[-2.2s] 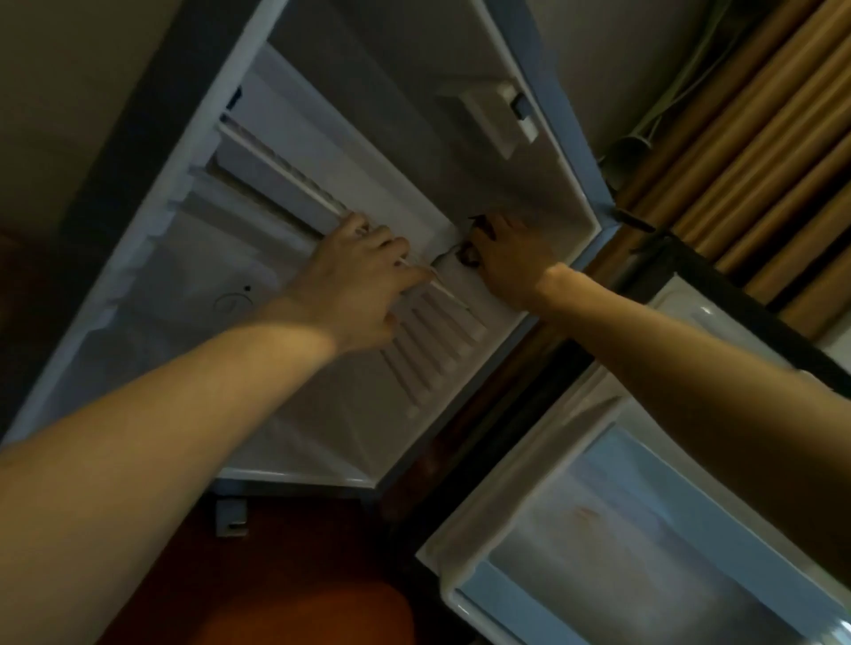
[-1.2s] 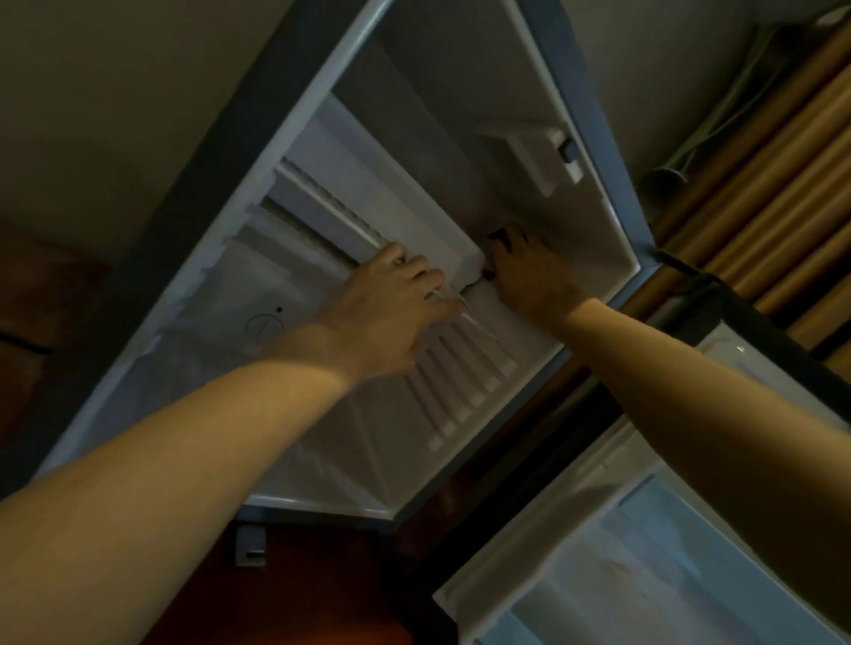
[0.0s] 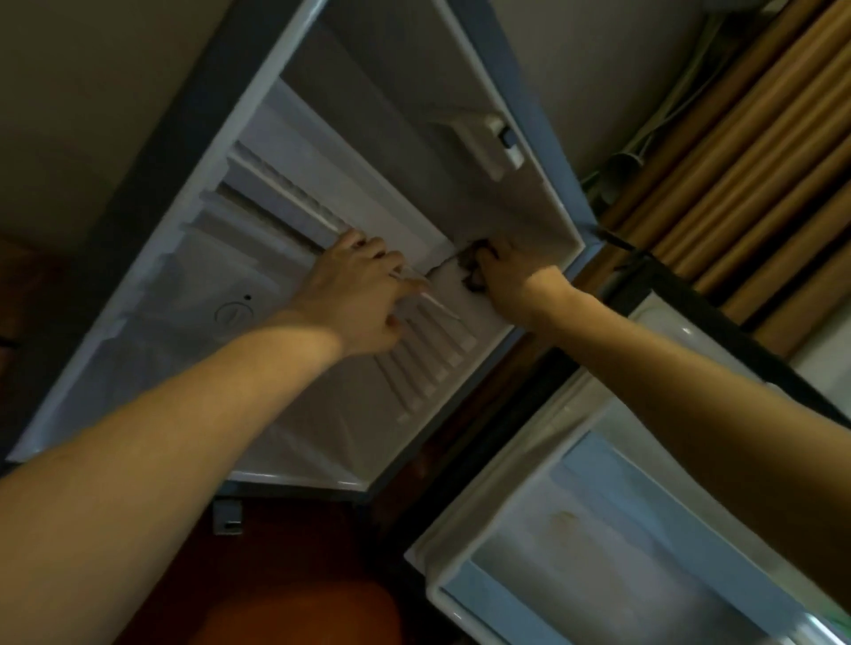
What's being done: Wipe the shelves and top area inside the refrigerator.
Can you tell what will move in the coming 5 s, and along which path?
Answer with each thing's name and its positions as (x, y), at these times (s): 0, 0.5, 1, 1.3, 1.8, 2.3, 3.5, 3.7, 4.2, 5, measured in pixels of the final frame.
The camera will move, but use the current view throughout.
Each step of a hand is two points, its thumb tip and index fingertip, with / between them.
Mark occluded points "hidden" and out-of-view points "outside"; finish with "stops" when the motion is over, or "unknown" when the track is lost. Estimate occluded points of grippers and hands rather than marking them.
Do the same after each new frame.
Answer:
small brown-grey cleaning cloth: (476, 266) (458, 239) (488, 276) (480, 267) (480, 280) (471, 247) (457, 240) (468, 260) (465, 251) (481, 269)
left hand: (403, 318)/(424, 281) (386, 328)/(400, 292) (398, 328)/(418, 287) (387, 328)/(412, 287) (385, 333)/(408, 290) (378, 339)/(394, 293) (381, 337)/(402, 291) (399, 328)/(425, 273) (379, 332)/(397, 289) (392, 326)/(410, 282)
right hand: (490, 279)/(484, 252) (462, 247)/(456, 218) (507, 291)/(502, 271) (485, 280)/(488, 254) (490, 301)/(492, 268) (474, 262)/(476, 230) (454, 251)/(457, 226) (477, 269)/(475, 239) (469, 256)/(467, 231) (497, 286)/(499, 267)

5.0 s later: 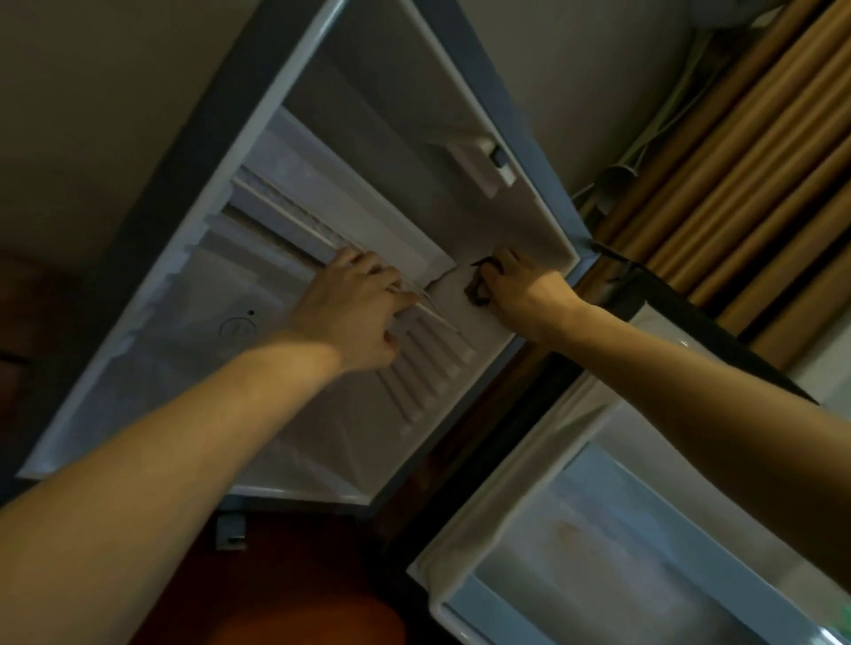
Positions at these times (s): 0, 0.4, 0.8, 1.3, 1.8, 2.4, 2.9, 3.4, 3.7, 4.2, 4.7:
small brown-grey cleaning cloth: (481, 282) (462, 266) (500, 293) (454, 269) (490, 299) (455, 305) (446, 298) (473, 320) (430, 367) (388, 352) (409, 385)
left hand: (394, 340)/(411, 296) (388, 341)/(403, 305) (414, 343)/(416, 301) (386, 339)/(404, 303) (396, 343)/(408, 301) (387, 343)/(407, 300) (386, 337)/(405, 298) (389, 345)/(414, 302) (337, 468)/(346, 425) (302, 455)/(292, 440) (299, 464)/(284, 455)
right hand: (498, 299)/(499, 280) (465, 271)/(464, 246) (511, 301)/(508, 277) (455, 278)/(461, 260) (500, 313)/(501, 292) (465, 325)/(464, 308) (452, 312)/(445, 290) (473, 329)/(477, 313) (438, 376)/(432, 358) (398, 365)/(403, 358) (426, 397)/(425, 388)

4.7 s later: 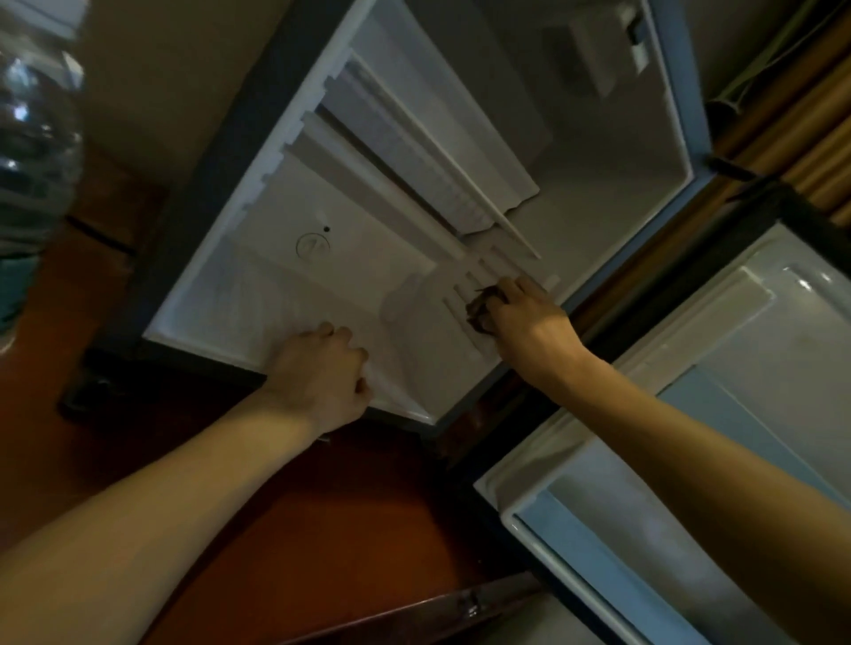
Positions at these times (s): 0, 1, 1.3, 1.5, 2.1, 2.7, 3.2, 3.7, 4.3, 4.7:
small brown-grey cleaning cloth: (483, 310) (455, 292) (457, 291) (480, 319) (450, 309) (429, 293) (455, 326) (436, 306) (423, 303) (443, 336)
right hand: (500, 322)/(498, 313) (457, 292)/(470, 288) (460, 295)/(470, 288) (483, 325)/(489, 313) (453, 325)/(461, 308) (433, 295)/(437, 284) (458, 330)/(459, 309) (447, 316)/(451, 311) (444, 339)/(445, 326) (448, 342)/(448, 318)

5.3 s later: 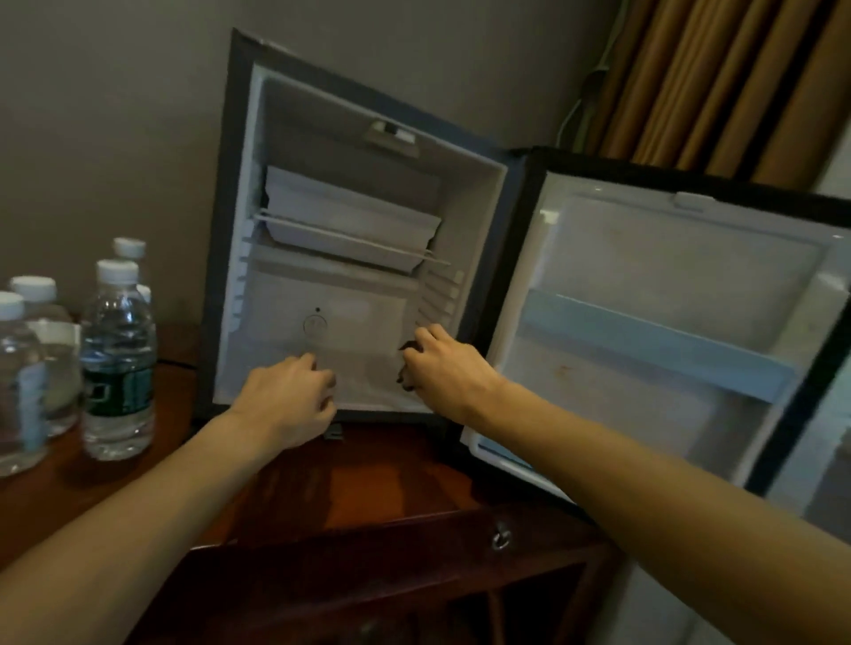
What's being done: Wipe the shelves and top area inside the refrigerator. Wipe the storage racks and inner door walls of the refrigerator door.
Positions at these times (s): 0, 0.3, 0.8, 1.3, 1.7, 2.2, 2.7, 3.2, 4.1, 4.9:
small brown-grey cleaning cloth: (410, 366) (463, 420) (561, 445) (515, 444) (514, 440) (518, 443) (508, 441) (550, 450) (547, 442) (521, 434)
left hand: (339, 391)/(336, 379) (402, 416)/(401, 396) (504, 449)/(510, 428) (497, 456)/(508, 429) (496, 445)/(501, 436) (507, 449)/(504, 436) (507, 452)/(505, 428) (514, 455)/(512, 428) (522, 451)/(516, 428) (511, 461)/(513, 436)
right hand: (409, 376)/(404, 349) (461, 436)/(456, 403) (563, 470)/(564, 439) (518, 462)/(523, 425) (515, 446)/(521, 430) (514, 451)/(521, 428) (514, 454)/(515, 421) (566, 462)/(561, 445) (558, 449)/(562, 443) (531, 437)/(531, 430)

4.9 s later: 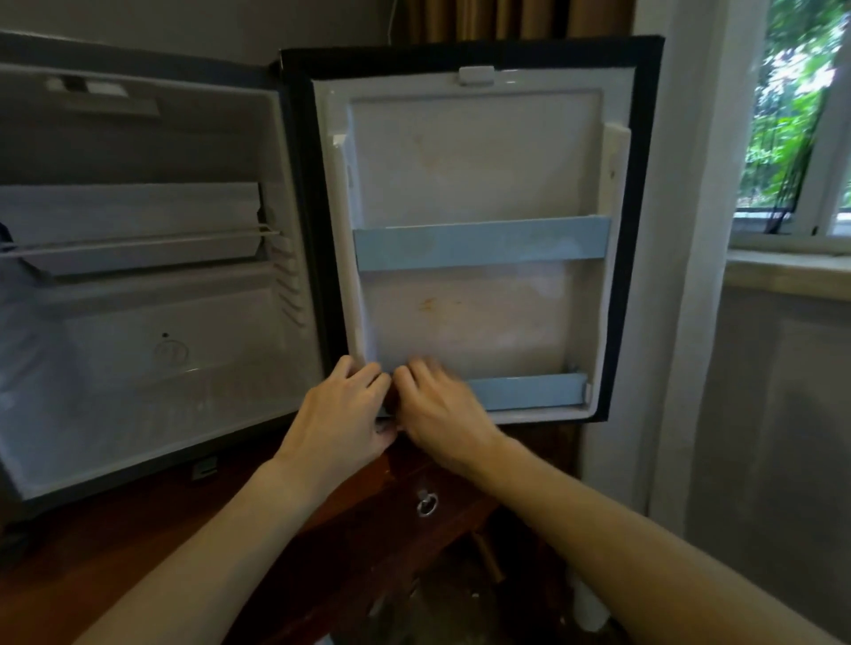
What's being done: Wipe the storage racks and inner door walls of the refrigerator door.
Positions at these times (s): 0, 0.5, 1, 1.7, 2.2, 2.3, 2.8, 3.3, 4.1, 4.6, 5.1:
small brown-grey cleaning cloth: (396, 398) (513, 382) (391, 401) (380, 411) (528, 397) (518, 392) (425, 396) (403, 396) (443, 391) (510, 382) (392, 405)
left hand: (393, 431)/(385, 405) (398, 419)/(388, 393) (392, 429)/(385, 397) (384, 427)/(376, 398) (382, 425)/(374, 404) (383, 425)/(376, 403) (391, 418)/(381, 393) (392, 418)/(385, 391) (398, 419)/(392, 378) (402, 410)/(398, 376) (397, 414)/(392, 386)
right hand: (405, 398)/(409, 388) (522, 384)/(523, 376) (399, 400)/(405, 387) (387, 401)/(395, 389) (533, 399)/(538, 387) (524, 395)/(530, 389) (433, 403)/(440, 393) (404, 394)/(416, 388) (441, 386)/(452, 385) (512, 381)/(519, 377) (385, 390)/(397, 381)

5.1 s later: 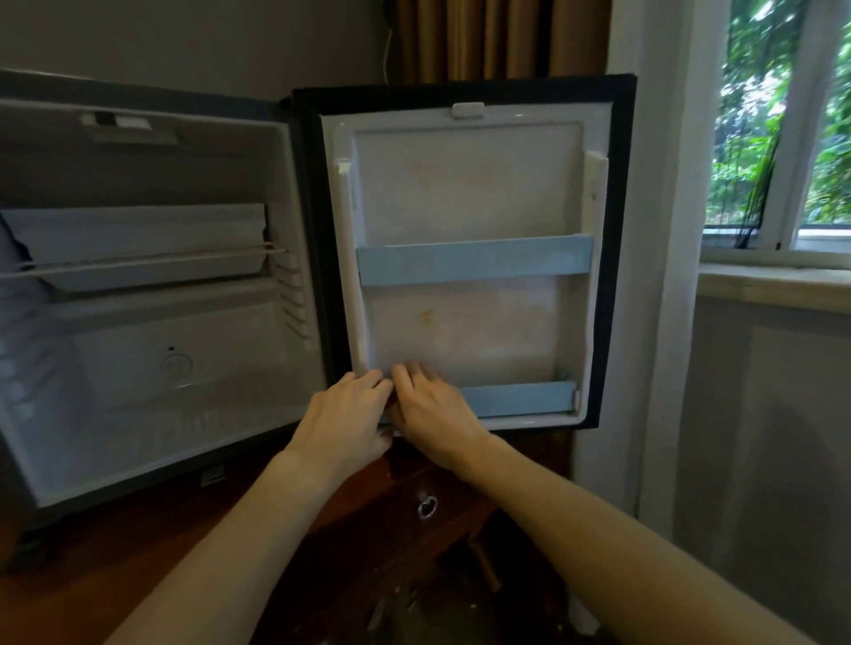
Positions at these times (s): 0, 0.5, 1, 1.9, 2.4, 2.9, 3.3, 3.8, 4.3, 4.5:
small brown-grey cleaning cloth: (394, 410) (512, 386) (421, 399) (587, 210) (519, 228) (525, 249) (519, 250) (430, 258) (523, 253) (438, 259)
left hand: (399, 418)/(394, 391) (401, 420)/(397, 388) (397, 419)/(395, 389) (369, 309)/(372, 269) (378, 298)/(375, 250) (377, 287)/(377, 250) stops
right hand: (387, 396)/(397, 388) (512, 389)/(520, 386) (423, 401)/(431, 394) (604, 180)/(605, 184) (521, 236)/(524, 215) (536, 272)/(533, 249) (535, 271)/(526, 251) (452, 266)/(441, 251) (540, 263)/(533, 246) (460, 269)/(450, 256)

